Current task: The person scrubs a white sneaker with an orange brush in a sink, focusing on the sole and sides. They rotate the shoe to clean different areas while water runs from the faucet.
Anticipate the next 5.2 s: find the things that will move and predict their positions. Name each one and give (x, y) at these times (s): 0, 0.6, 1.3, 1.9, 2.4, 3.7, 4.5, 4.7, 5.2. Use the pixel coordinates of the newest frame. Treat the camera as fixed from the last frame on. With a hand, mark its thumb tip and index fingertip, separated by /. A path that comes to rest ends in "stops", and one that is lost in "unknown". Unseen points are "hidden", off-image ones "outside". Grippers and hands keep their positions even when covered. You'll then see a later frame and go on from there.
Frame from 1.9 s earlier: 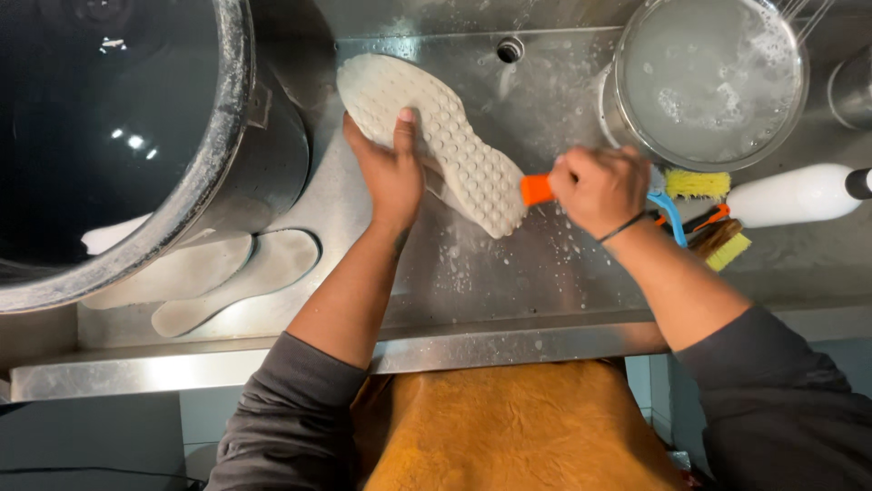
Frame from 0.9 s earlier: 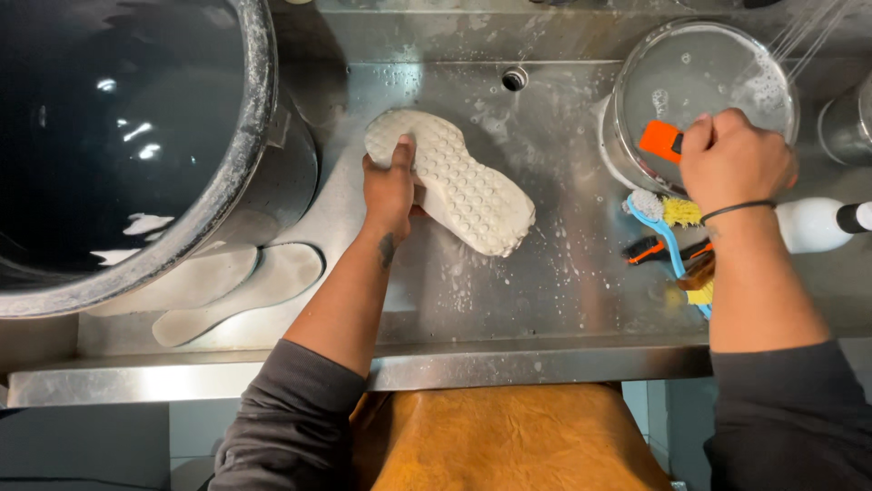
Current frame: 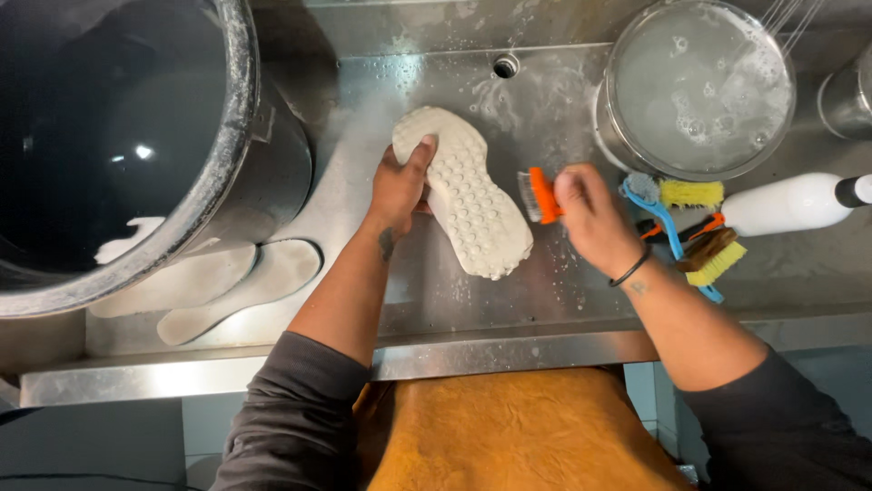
white sneaker: (462, 191) (456, 192) (498, 193) (512, 193) (502, 179) stops
orange and black scrub brush: (561, 200) (538, 202) (584, 170) (558, 221) (562, 217) (523, 243) (525, 244) (539, 226) (552, 207)
left hand: (431, 132)/(412, 143) (471, 242)/(402, 183) (480, 290)/(466, 195) (504, 275)/(472, 194) (493, 261)/(469, 190) (491, 261)/(455, 185) (491, 261)/(458, 186) stops
right hand: (570, 176)/(561, 186) (527, 208)/(540, 180) (587, 180)/(573, 142) (545, 242)/(538, 203) (528, 267)/(521, 233) (510, 256)/(505, 218) (517, 256)/(510, 219) (519, 240)/(514, 202) (538, 216)/(537, 181)

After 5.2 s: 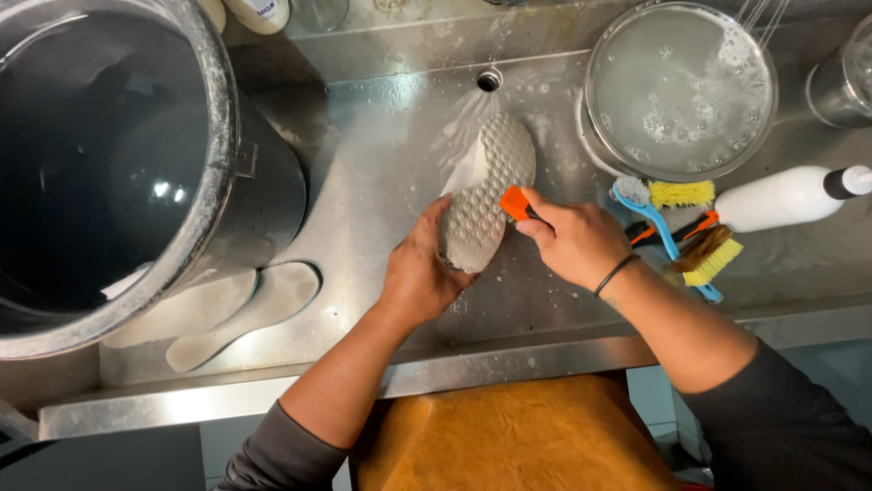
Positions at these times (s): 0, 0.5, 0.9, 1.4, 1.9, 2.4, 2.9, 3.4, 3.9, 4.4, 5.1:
white sneaker: (486, 191) (489, 189) (489, 190) (489, 189) (490, 192) (492, 187) (493, 188) (492, 193) (491, 195) (489, 197) (490, 210)
orange and black scrub brush: (537, 217) (517, 228) (521, 230) (536, 215) (528, 238) (498, 263) (496, 252) (507, 220) (512, 201) (510, 207) (574, 177)
left hand: (481, 271)/(448, 199) (478, 273)/(445, 197) (484, 272)/(449, 198) (484, 268)/(451, 196) (484, 271)/(451, 197) (482, 272)/(453, 200) (482, 270)/(451, 200) (482, 275)/(444, 197) (482, 275)/(421, 189) (478, 273)/(416, 189) (467, 281)/(445, 196)
right hand: (523, 227)/(520, 192) (502, 243)/(499, 206) (503, 242)/(501, 205) (522, 224)/(522, 191) (512, 256)/(509, 217) (485, 277)/(476, 235) (477, 267)/(471, 224) (495, 233)/(491, 192) (501, 210)/(497, 176) (496, 224)/(491, 186) (562, 184)/(567, 151)

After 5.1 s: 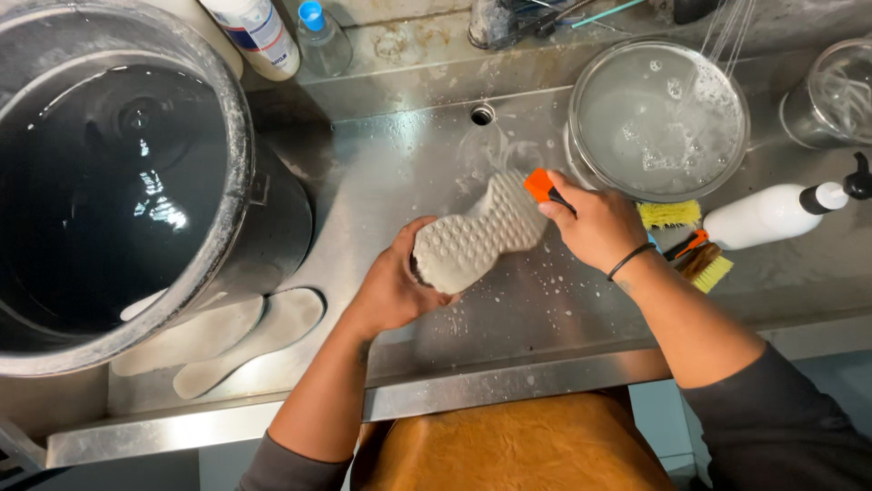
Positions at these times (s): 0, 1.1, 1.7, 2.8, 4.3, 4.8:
white sneaker: (481, 232) (464, 263) (473, 270) (491, 269) stops
orange and black scrub brush: (560, 200) (652, 152) (492, 256) (499, 223) (477, 246) (477, 260)
left hand: (462, 300)/(439, 220) (428, 285)/(406, 200) (453, 301)/(428, 211) (467, 305)/(439, 212) (470, 307)/(417, 208) (470, 314)/(419, 212)
right hand: (549, 207)/(553, 176) (635, 155)/(636, 135) (488, 266)/(466, 235) (492, 234)/(477, 201) (468, 258)/(443, 226) (468, 272)/(448, 242)

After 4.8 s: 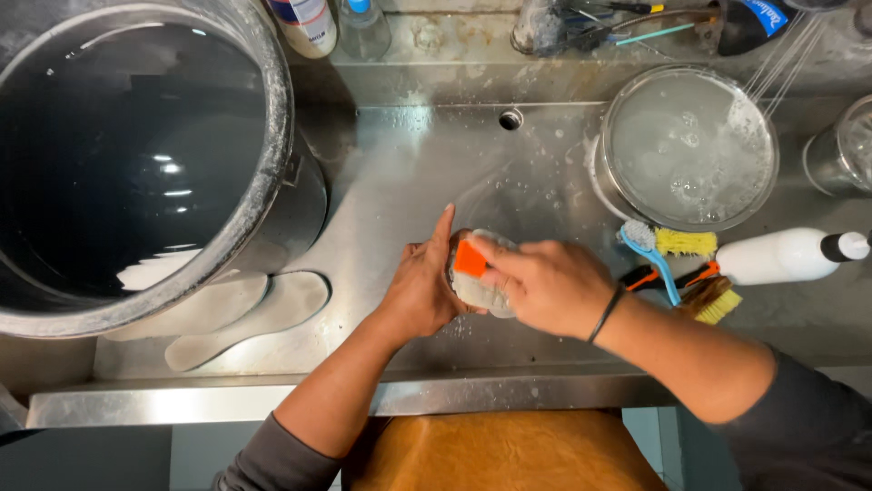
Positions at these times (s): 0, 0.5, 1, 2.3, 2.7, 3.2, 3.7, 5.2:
white sneaker: (510, 282) (510, 283) (522, 281) (502, 274) (518, 282) (520, 283) (510, 278) (503, 264)
orange and black scrub brush: (500, 267) (502, 274) (625, 174) (491, 285) (504, 224) (507, 233) (518, 255) (505, 279)
left hand: (483, 320)/(445, 211) (484, 324)/(446, 216) (477, 319)/(453, 212) (489, 317)/(473, 226) (491, 314)/(476, 227) (492, 313)/(476, 229) (486, 314)/(468, 224) (474, 313)/(457, 222)
right hand: (489, 278)/(472, 245) (493, 286)/(475, 251) (613, 178)/(616, 152) (483, 293)/(458, 265) (498, 234)/(478, 199) (499, 244)/(477, 212) (511, 269)/(490, 235) (494, 290)/(474, 254)

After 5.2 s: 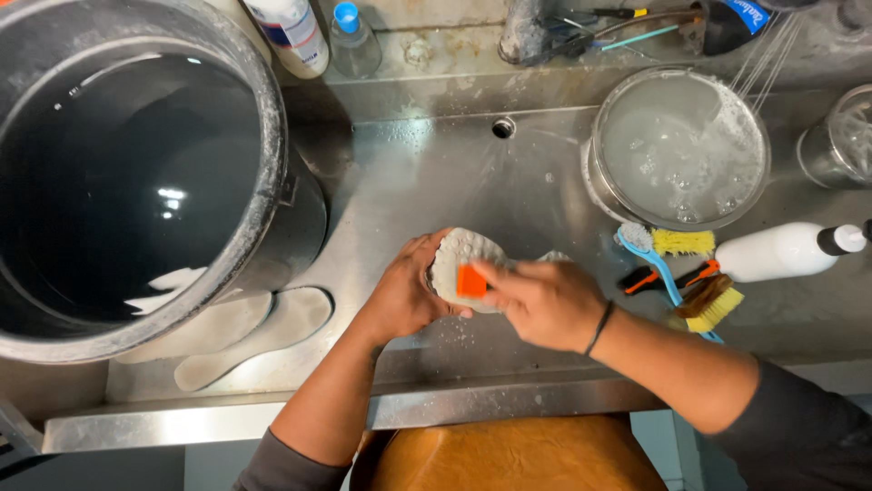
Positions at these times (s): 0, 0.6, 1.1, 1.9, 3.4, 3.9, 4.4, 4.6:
white sneaker: (497, 273) (510, 280) (495, 262) (488, 258) (496, 253) (500, 252) (497, 252) (507, 267)
orange and black scrub brush: (500, 288) (672, 182) (572, 245) (649, 210) (580, 267) (586, 270) (586, 255) (613, 195)
left hand: (471, 323)/(451, 233) (474, 319)/(453, 221) (471, 306)/(433, 222) (453, 290)/(395, 231) (550, 301)/(506, 221) (549, 307)/(513, 222) (543, 315)/(513, 230) (548, 324)/(518, 233)
right hand: (490, 299)/(468, 265) (659, 179)/(665, 163) (564, 253)/(566, 231) (634, 214)/(645, 190) (559, 253)/(592, 274) (539, 285)/(586, 288) (545, 262)/(582, 274) (573, 189)/(612, 218)

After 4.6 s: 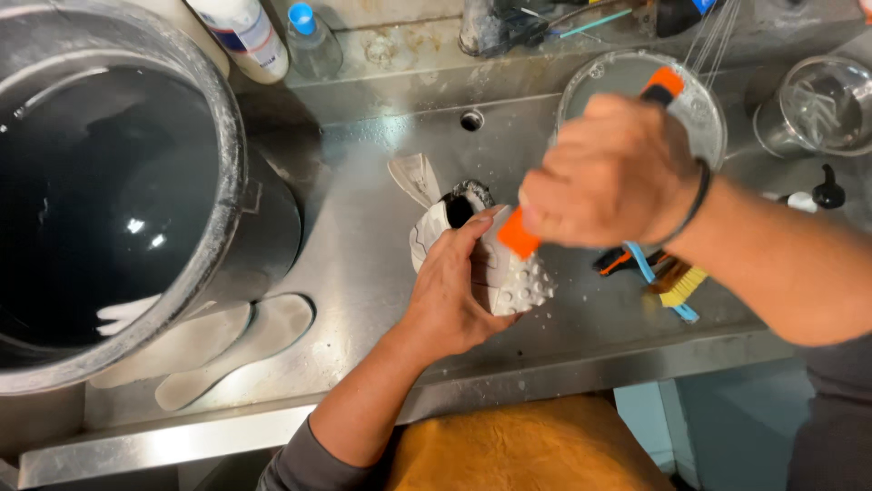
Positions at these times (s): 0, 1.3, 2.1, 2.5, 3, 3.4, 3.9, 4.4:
white sneaker: (480, 256) (465, 246) (437, 241) (448, 238) (455, 232) (449, 230) (452, 233) (425, 227)
orange and black scrub brush: (572, 177) (570, 190) (544, 211) (575, 209) (556, 236) (641, 162) (576, 200) (543, 36)
left hand: (525, 310)/(486, 222) (502, 292)/(463, 213) (496, 260)/(442, 202) (502, 261)/(461, 207) (500, 267)/(455, 216) (499, 263)/(458, 215) (495, 263)/(453, 210) (476, 252)/(418, 200)
right hand: (533, 174)/(573, 200) (570, 162)/(589, 183) (535, 188)/(554, 210) (568, 183)/(596, 211) (543, 213)/(568, 234) (642, 130)/(649, 157) (582, 154)/(600, 199) (547, 11)/(535, 24)

